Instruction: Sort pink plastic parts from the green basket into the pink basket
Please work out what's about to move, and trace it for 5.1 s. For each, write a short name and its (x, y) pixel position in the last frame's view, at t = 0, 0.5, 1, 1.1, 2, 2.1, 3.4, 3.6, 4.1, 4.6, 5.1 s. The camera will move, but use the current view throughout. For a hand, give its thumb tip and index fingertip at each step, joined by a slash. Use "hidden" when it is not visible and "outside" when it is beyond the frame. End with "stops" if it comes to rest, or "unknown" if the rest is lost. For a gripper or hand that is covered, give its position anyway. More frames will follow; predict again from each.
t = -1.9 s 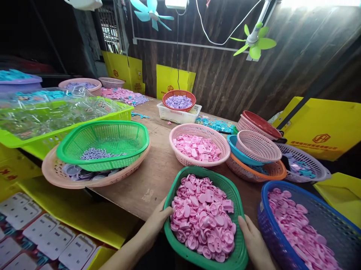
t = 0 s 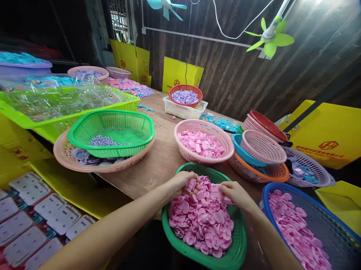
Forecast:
handful of pink plastic parts: (191, 185) (200, 141) hidden hidden hidden hidden hidden hidden hidden hidden hidden
handful of pink plastic parts: hidden hidden hidden hidden (208, 182) (209, 183) (198, 172) (193, 172) (205, 141) hidden hidden
handful of pink plastic parts: hidden hidden hidden (218, 188) (224, 193) (224, 193) (204, 180) hidden hidden hidden hidden
left hand: (199, 178)/(200, 183) (207, 140)/(207, 133) (192, 211)/(195, 208) (192, 204)/(195, 204) (206, 182)/(210, 182) (206, 183)/(211, 182) (199, 168)/(203, 172) (195, 165)/(199, 171) (214, 140)/(212, 136) (211, 202)/(211, 197) (208, 206)/(205, 196)
right hand: (219, 187)/(221, 197) (229, 154)/(226, 155) (220, 191)/(219, 192) (221, 190)/(221, 191) (221, 196)/(221, 195) (218, 194)/(217, 191) (204, 181)/(202, 178) (198, 181)/(199, 179) (223, 146)/(216, 148) (216, 194)/(213, 200) (226, 206)/(215, 198)

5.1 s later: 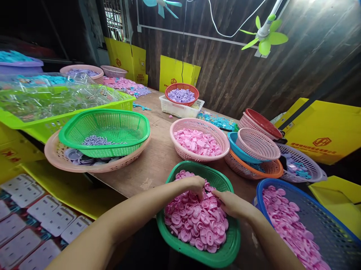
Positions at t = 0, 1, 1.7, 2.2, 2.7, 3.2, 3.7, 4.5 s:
handful of pink plastic parts: (211, 191) (202, 182) (211, 150) hidden hidden hidden hidden hidden
handful of pink plastic parts: hidden hidden hidden hidden (219, 190) (224, 185) (212, 186) (224, 180)
left hand: (204, 203)/(201, 193) (204, 172)/(204, 180) (209, 154)/(208, 145) (191, 212)/(195, 204) unknown
right hand: (221, 203)/(210, 195) (201, 179)/(199, 181) (220, 150)/(218, 148) (222, 210)/(215, 203) (222, 194)/(217, 189) (216, 185)/(218, 188) (208, 186)/(212, 189) (224, 172)/(221, 172)

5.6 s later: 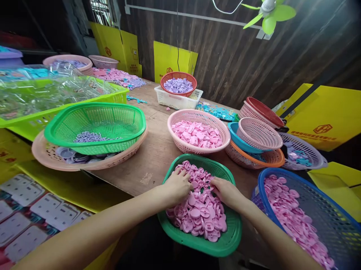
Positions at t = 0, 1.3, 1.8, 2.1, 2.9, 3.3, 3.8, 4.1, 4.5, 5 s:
handful of pink plastic parts: hidden hidden (199, 175) (190, 167) (199, 136) hidden hidden hidden hidden hidden
handful of pink plastic parts: hidden hidden hidden hidden hidden hidden hidden (220, 189) (230, 195) (227, 194)
left hand: (190, 192)/(191, 188) (196, 187)/(199, 180) (198, 173)/(204, 175) (192, 161)/(193, 162) (200, 142)/(201, 126) (186, 201)/(185, 189) (190, 200)/(194, 187) (199, 231)/(197, 211) (211, 212)/(198, 213) (208, 182)/(209, 199)
right hand: (217, 188)/(212, 188) (213, 187)/(211, 177) (210, 217)/(206, 207) (217, 181)/(213, 176) (216, 196)/(214, 197) (216, 210)/(214, 206) (213, 190)/(210, 181) (212, 188)/(211, 176) (223, 192)/(219, 185) (219, 195)/(217, 182)

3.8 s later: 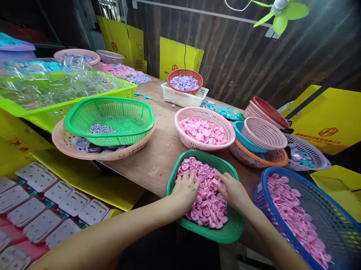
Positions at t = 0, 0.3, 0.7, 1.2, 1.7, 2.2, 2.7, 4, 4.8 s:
handful of pink plastic parts: hidden (226, 183) (236, 188) (233, 186) (223, 184) (225, 135) hidden hidden hidden
left hand: (197, 192)/(200, 180) (204, 219)/(202, 202) (218, 202)/(205, 203) (216, 174)/(216, 191) (213, 173)/(216, 186) (194, 190)/(194, 178) (187, 173)/(194, 165) (199, 220)/(204, 223) unknown
right hand: (219, 183)/(215, 175) (218, 181)/(217, 171) (229, 185)/(225, 178) (226, 187)/(224, 176) (222, 181)/(217, 176) (223, 130)/(222, 129) (202, 216)/(193, 211) (214, 197)/(209, 193) (218, 136)/(218, 130)

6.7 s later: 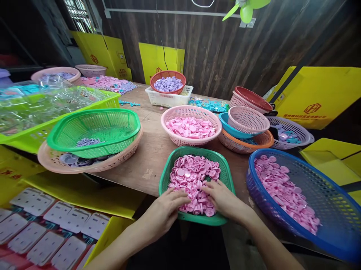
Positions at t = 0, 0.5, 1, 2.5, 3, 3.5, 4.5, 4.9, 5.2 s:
dark green plastic basket: (197, 185) (197, 186) (185, 209) (166, 196) (209, 186) (210, 178) (210, 178) (211, 192) (212, 190)
small round pink basket: (248, 120) (248, 120) (248, 120) (248, 120) (248, 120) (248, 120) (155, 174) (147, 176) (152, 167)
left hand: (177, 208)/(194, 201) (174, 198)/(175, 192) (149, 229)/(154, 206) (130, 221)/(133, 204) (186, 200)/(185, 185) (172, 163)/(167, 151) (133, 188)/(133, 177) (135, 194)/(133, 188) (142, 186)/(143, 179)
right hand: (211, 194)/(202, 190) (217, 193)/(203, 193) (267, 206)/(263, 204) unknown

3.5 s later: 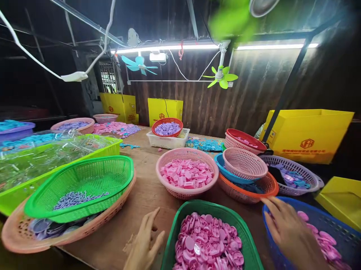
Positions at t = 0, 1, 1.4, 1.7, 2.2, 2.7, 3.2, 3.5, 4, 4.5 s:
dark green plastic basket: (210, 246) (210, 246) outside outside outside stops
small round pink basket: (245, 164) (137, 251) (128, 254) (138, 236) (143, 229) (143, 224) stops
small round pink plastic parts: hidden hidden hidden hidden hidden hidden (230, 262) (237, 266) (238, 266) outside
left hand: (163, 230)/(159, 210) outside/(112, 255) outside outside/(124, 257) outside/(154, 251) (169, 260)/(178, 245) (195, 245)/(196, 248) (201, 249)/(205, 242) (221, 269)/(220, 263) outside/(214, 267)
right hand: (261, 202)/(255, 190) outside outside outside outside (217, 252)/(206, 245) (226, 258)/(223, 251) (239, 264)/(231, 254) outside/(237, 255) outside/(217, 269)

